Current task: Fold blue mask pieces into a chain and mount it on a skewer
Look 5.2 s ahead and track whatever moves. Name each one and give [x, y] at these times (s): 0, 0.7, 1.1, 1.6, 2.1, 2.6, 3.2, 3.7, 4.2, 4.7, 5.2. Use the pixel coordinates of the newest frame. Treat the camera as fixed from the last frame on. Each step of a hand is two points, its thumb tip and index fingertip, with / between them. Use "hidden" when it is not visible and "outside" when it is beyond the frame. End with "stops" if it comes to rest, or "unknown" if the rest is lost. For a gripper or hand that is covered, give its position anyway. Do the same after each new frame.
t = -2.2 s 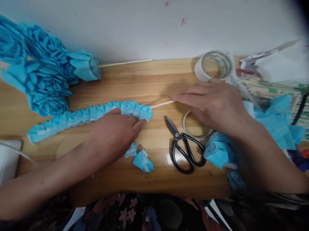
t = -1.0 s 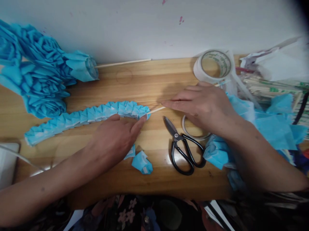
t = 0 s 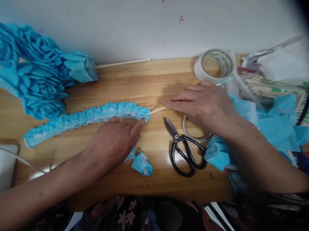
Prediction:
wooden skewer: [167, 107] [177, 107] [172, 121] [169, 123] [175, 118] [159, 119] [158, 114] [154, 124] [158, 114] [174, 109] [151, 167]
left hand: [131, 134]/[140, 122] [124, 132]/[134, 125] [123, 133]/[136, 122] [126, 132]/[134, 118] [128, 131]/[133, 119] [126, 131]/[135, 119] [122, 132]/[128, 122] [124, 131]/[131, 122] [109, 140]/[118, 124] [108, 143]/[113, 138] [113, 147]/[110, 145]
right hand: [177, 103]/[164, 104] [186, 98]/[167, 99] [177, 103]/[164, 106] [177, 103]/[163, 107] [182, 99]/[174, 100] [166, 102]/[162, 103] [165, 98]/[161, 97] [163, 104]/[160, 106] [167, 99]/[162, 99] [186, 101]/[171, 96] [163, 145]/[151, 134]

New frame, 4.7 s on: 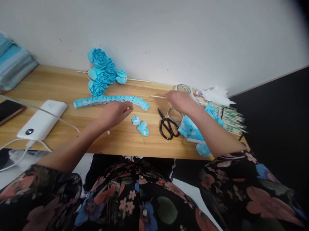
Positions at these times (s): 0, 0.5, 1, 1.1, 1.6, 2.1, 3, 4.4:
wooden skewer: [165, 98] [156, 106] [152, 108] stops
folded blue mask petal: [137, 120] [137, 120] [137, 120] [136, 121] [147, 116] [142, 113] [140, 101] [140, 95]
folded blue mask petal: hidden hidden hidden hidden [142, 121] [138, 120] [129, 115] [128, 127]
left hand: [130, 110]/[130, 111] [132, 112]/[128, 115] [131, 115]/[132, 117] [133, 118]/[134, 119] [137, 122]/[138, 123] [136, 119]/[140, 111] [130, 111]/[135, 99] [116, 96]/[122, 94]
right hand: [171, 99]/[164, 98] [158, 115]/[152, 112] [149, 125]/[139, 122] [147, 128]/[139, 124] [151, 117]/[149, 116] [144, 111]/[145, 111] [140, 102]/[138, 93] [141, 95]/[141, 89]

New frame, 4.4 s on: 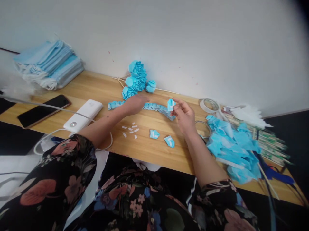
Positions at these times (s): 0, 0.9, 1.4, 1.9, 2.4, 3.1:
folded blue mask petal: [171, 105] [168, 106] [164, 108] [163, 111] [163, 111] [160, 113]
left hand: [143, 103]/[149, 101] [165, 105]/[164, 107] [162, 111]/[158, 113] [165, 108]/[161, 112] [163, 113]/[158, 114] [166, 112]/[160, 113]
right hand: [174, 106]/[173, 100] [171, 107]/[170, 100] [169, 108]/[168, 101] [166, 110]/[166, 100] [171, 106]/[168, 100] [161, 115]/[161, 103]

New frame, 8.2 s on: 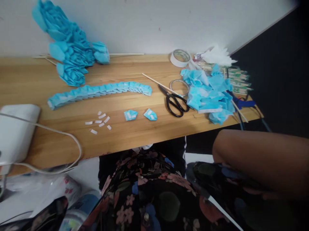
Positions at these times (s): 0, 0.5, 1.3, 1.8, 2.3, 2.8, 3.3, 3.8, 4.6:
folded blue mask petal: hidden hidden [103, 85] [122, 103] [113, 82] [116, 81] [120, 81] [120, 83] [120, 80]
white tape backing scraps: [99, 122] [99, 122] [99, 122] [99, 122] [107, 116] [106, 120] [109, 116] [109, 113] [107, 113]

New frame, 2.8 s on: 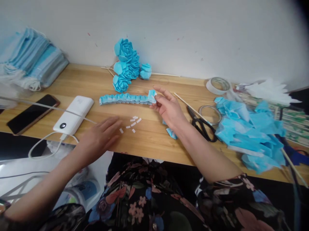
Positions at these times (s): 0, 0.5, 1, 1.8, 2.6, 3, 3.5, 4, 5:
white tape backing scraps: [132, 124] [135, 121] stops
left hand: [118, 137]/[123, 124] [129, 137]/[136, 131] [136, 125]/[138, 126] [154, 100]/[149, 102] [153, 96]/[152, 98] [154, 99]/[152, 100] [154, 96]/[149, 100] [144, 102]/[141, 106] [149, 89]/[145, 94]
right hand: [154, 96]/[154, 88] [157, 96]/[157, 88] [158, 97]/[158, 89] [159, 98]/[161, 86] [155, 102]/[157, 86] [154, 104]/[153, 88] [154, 105]/[151, 90] [162, 99]/[163, 82] [164, 91]/[162, 84]

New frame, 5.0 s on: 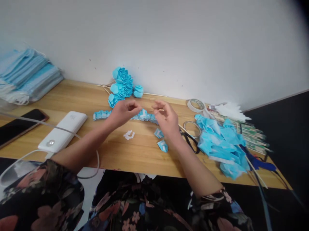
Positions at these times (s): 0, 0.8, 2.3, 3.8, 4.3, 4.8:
folded blue mask petal: [142, 114] [148, 112] [142, 110] [141, 107] stops
left hand: [142, 109]/[139, 112] [147, 111]/[143, 115] [141, 103]/[138, 108] [140, 98]/[136, 104] [137, 100]/[137, 104] [141, 99]/[137, 105]
right hand: [155, 111]/[153, 105] [147, 114]/[150, 121] [148, 116]/[145, 122] unknown

